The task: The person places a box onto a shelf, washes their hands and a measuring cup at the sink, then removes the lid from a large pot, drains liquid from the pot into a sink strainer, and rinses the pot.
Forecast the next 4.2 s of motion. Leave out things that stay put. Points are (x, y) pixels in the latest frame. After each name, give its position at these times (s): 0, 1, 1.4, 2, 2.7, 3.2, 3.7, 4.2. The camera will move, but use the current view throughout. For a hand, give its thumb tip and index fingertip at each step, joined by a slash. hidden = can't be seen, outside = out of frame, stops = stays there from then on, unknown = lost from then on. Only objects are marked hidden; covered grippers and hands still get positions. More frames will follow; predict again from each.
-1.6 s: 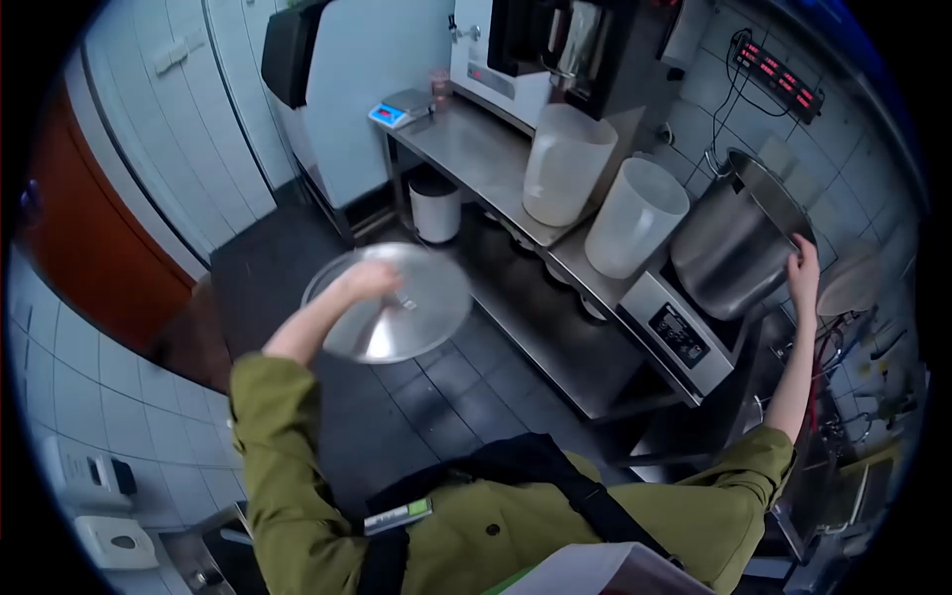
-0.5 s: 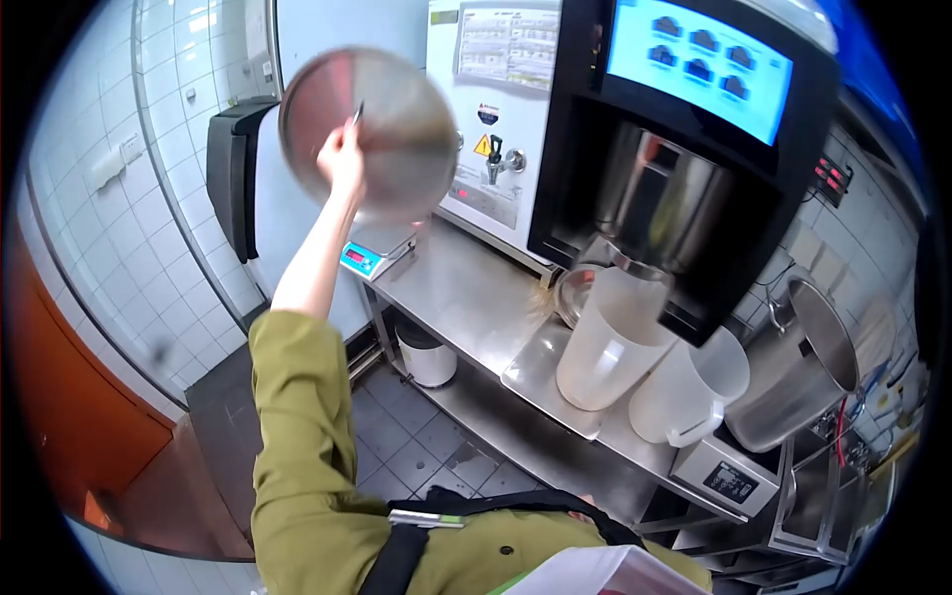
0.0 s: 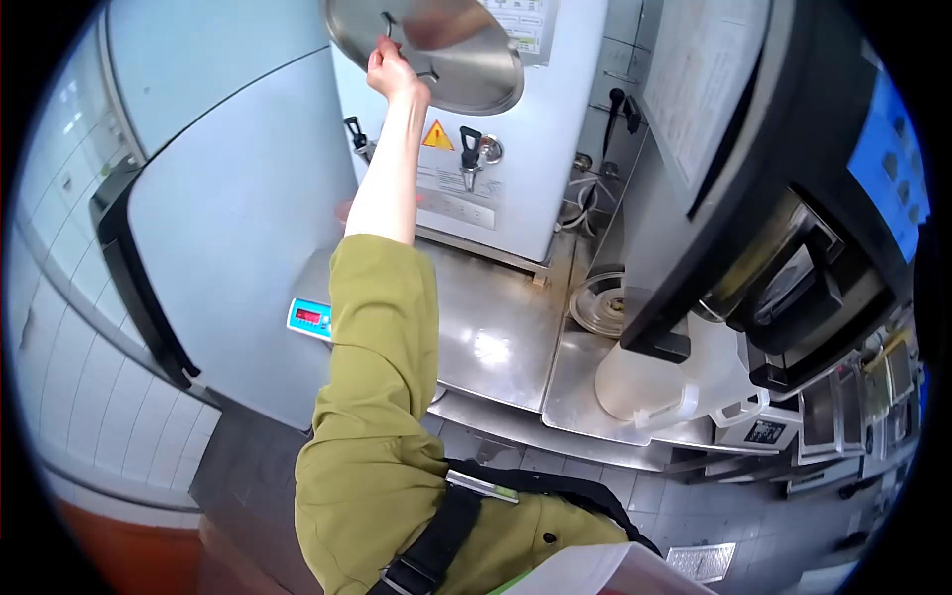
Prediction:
round steel pot lid: (425, 45) (392, 102) hidden hidden hidden hidden hidden hidden
large steel stockpot: (818, 349) (818, 349) (818, 349) (818, 349) (824, 323) (872, 400) (869, 501) (836, 506)
left hand: (380, 39)/(396, 46) (379, 122)/(390, 124) (664, 451)/(663, 423) (830, 303)/(824, 287) (828, 263)/(829, 273) (886, 344)/(886, 354) (865, 455)/(866, 460) (834, 467)/(835, 473)
right hand: (624, 504)/(627, 508) (630, 515)/(625, 515) (653, 575)/(649, 575) (863, 363)/(858, 357) (860, 322)/(857, 323) (895, 415)/(892, 412) unknown

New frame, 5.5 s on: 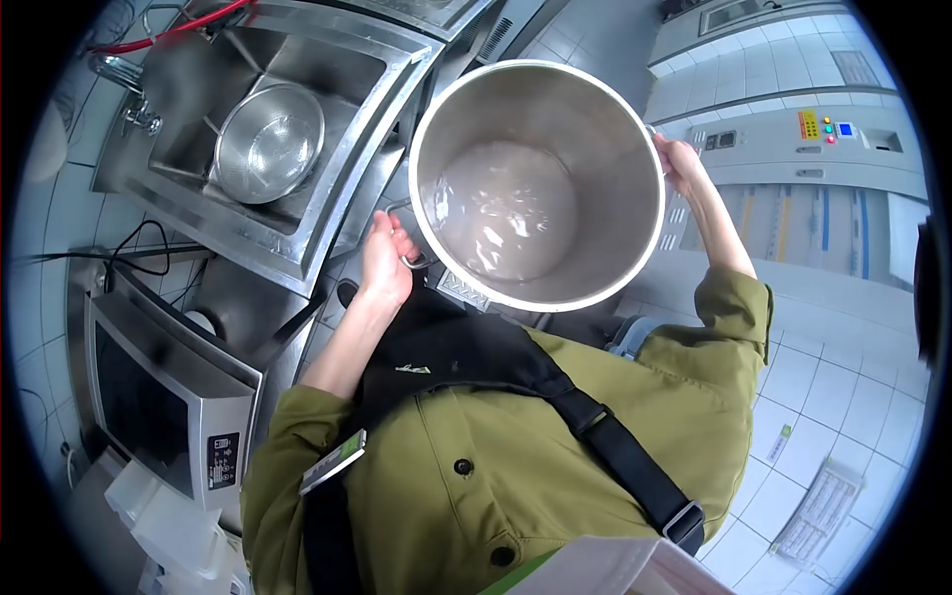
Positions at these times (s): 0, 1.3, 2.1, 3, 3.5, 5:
large steel stockpot: (535, 186) (584, 201) (572, 193) (406, 104) (348, 77) (327, 68)
left hand: (377, 211)/(395, 222) (431, 173)/(447, 188) (411, 190)/(430, 202) (296, 222)/(304, 237) (280, 221)/(277, 227) (270, 216)/(260, 216)
right hand: (659, 136)/(652, 145) (698, 189)/(685, 198) (701, 163)/(691, 176) outside outside outside

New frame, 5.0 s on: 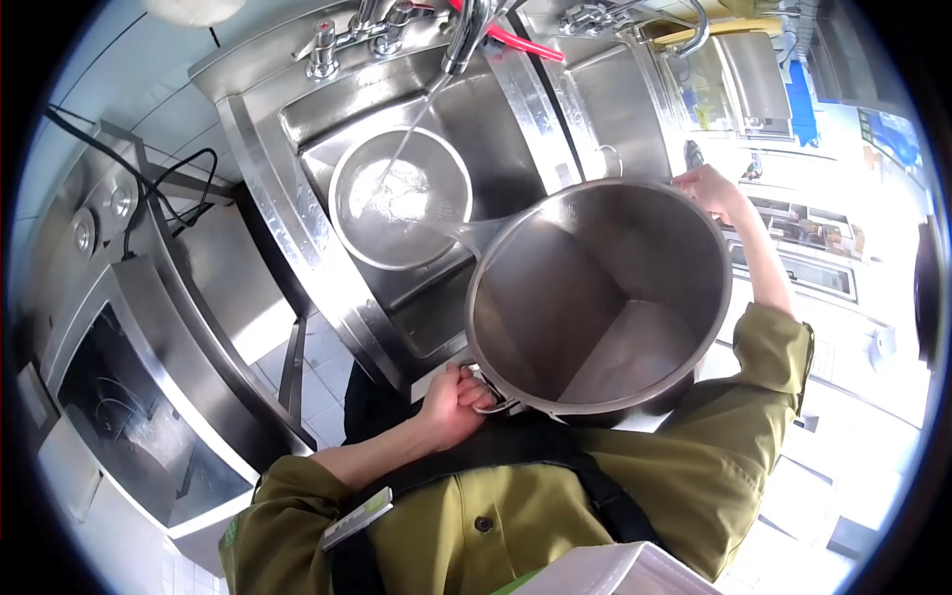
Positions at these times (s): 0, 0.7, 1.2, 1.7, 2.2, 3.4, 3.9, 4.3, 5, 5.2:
large steel stockpot: (599, 300) (584, 289) (572, 287) (547, 267) (515, 245) (462, 150) (472, 172) (479, 185) (493, 207) (509, 220)
left hand: (454, 362)/(465, 374) (448, 361)/(456, 371) (443, 356)/(443, 363) (414, 334)/(404, 342) (396, 320)/(385, 326) (271, 252)/(283, 260) (287, 291)/(310, 300) (317, 334)/(349, 340) (340, 357)/(373, 363) (350, 374)/(383, 383)
right hand: (686, 191)/(677, 186) (665, 168)/(656, 165) (650, 155)/(646, 154) (601, 123)/(603, 130) (548, 101)/(545, 105) (600, 52)/(587, 50) (584, 69)/(571, 72) (570, 66)/(560, 71) (593, 83)/(580, 86) (612, 95)/(598, 97)

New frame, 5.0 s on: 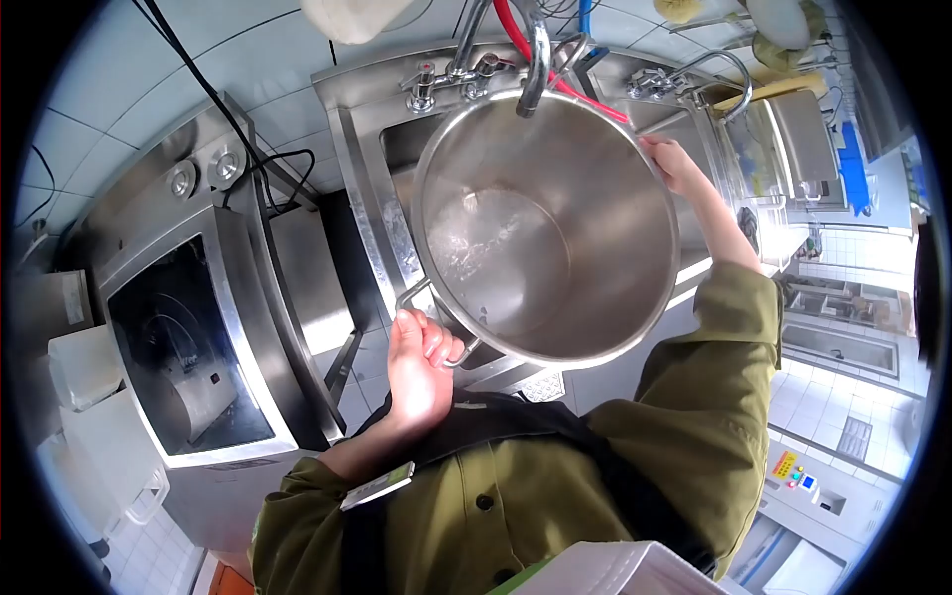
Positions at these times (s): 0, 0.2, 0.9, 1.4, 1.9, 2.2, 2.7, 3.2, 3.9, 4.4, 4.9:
large steel stockpot: (544, 229) (556, 240) (531, 251) (605, 308) (766, 405) (731, 416) (716, 414) (705, 414) (705, 406) (666, 341) (603, 277)
left hand: (398, 313)/(424, 325) (402, 328)/(428, 343) (443, 370)/(467, 378) (462, 413)/(477, 415) (738, 378)/(737, 395) (722, 378)/(720, 393) (698, 381)/(696, 397) (677, 393)/(676, 410) (611, 400)/(618, 417) (552, 378)/(557, 390) (511, 349)/(502, 354)
right hand: (641, 139)/(631, 142) (656, 149)/(645, 151) (605, 116)/(606, 130) (738, 196)/(720, 198) (818, 413)/(812, 403) (768, 417)/(761, 410) (756, 421)/(748, 416) (748, 405)/(739, 402) (787, 369)/(782, 364) (753, 228)/(750, 228) (642, 136)/(645, 143)

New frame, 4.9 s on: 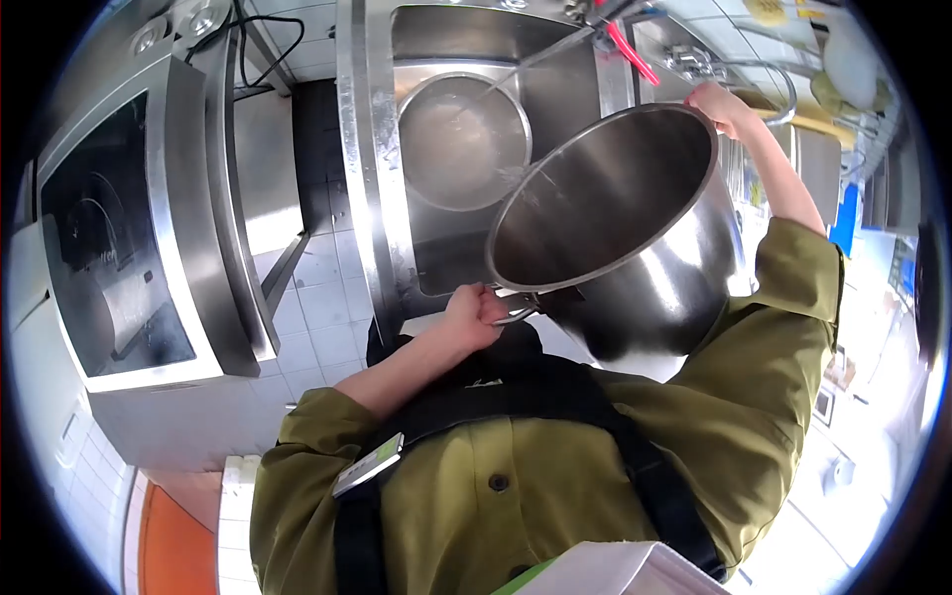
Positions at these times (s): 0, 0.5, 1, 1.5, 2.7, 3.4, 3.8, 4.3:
large steel stockpot: (617, 231) (601, 207) (618, 220) (753, 301) (775, 238) (785, 249) (784, 243) (760, 202)
clear plastic measuring cup: hidden hidden hidden hidden (661, 198) (750, 303) (768, 292) (764, 283)
left hand: (491, 285)/(481, 289) (473, 261)/(464, 266) (488, 271)/(481, 276) (702, 257)/(690, 283) (869, 296)/(865, 300) (851, 235)/(849, 245) (829, 209)/(824, 220) (812, 194)/(811, 209)
right hand: (692, 104)/(693, 112) (656, 85)/(656, 88) (694, 101)/(691, 106) (819, 329)/(811, 316) (682, 202)/(679, 202) (761, 319)/(757, 318) (780, 301)/(766, 297) (741, 194)/(733, 194)

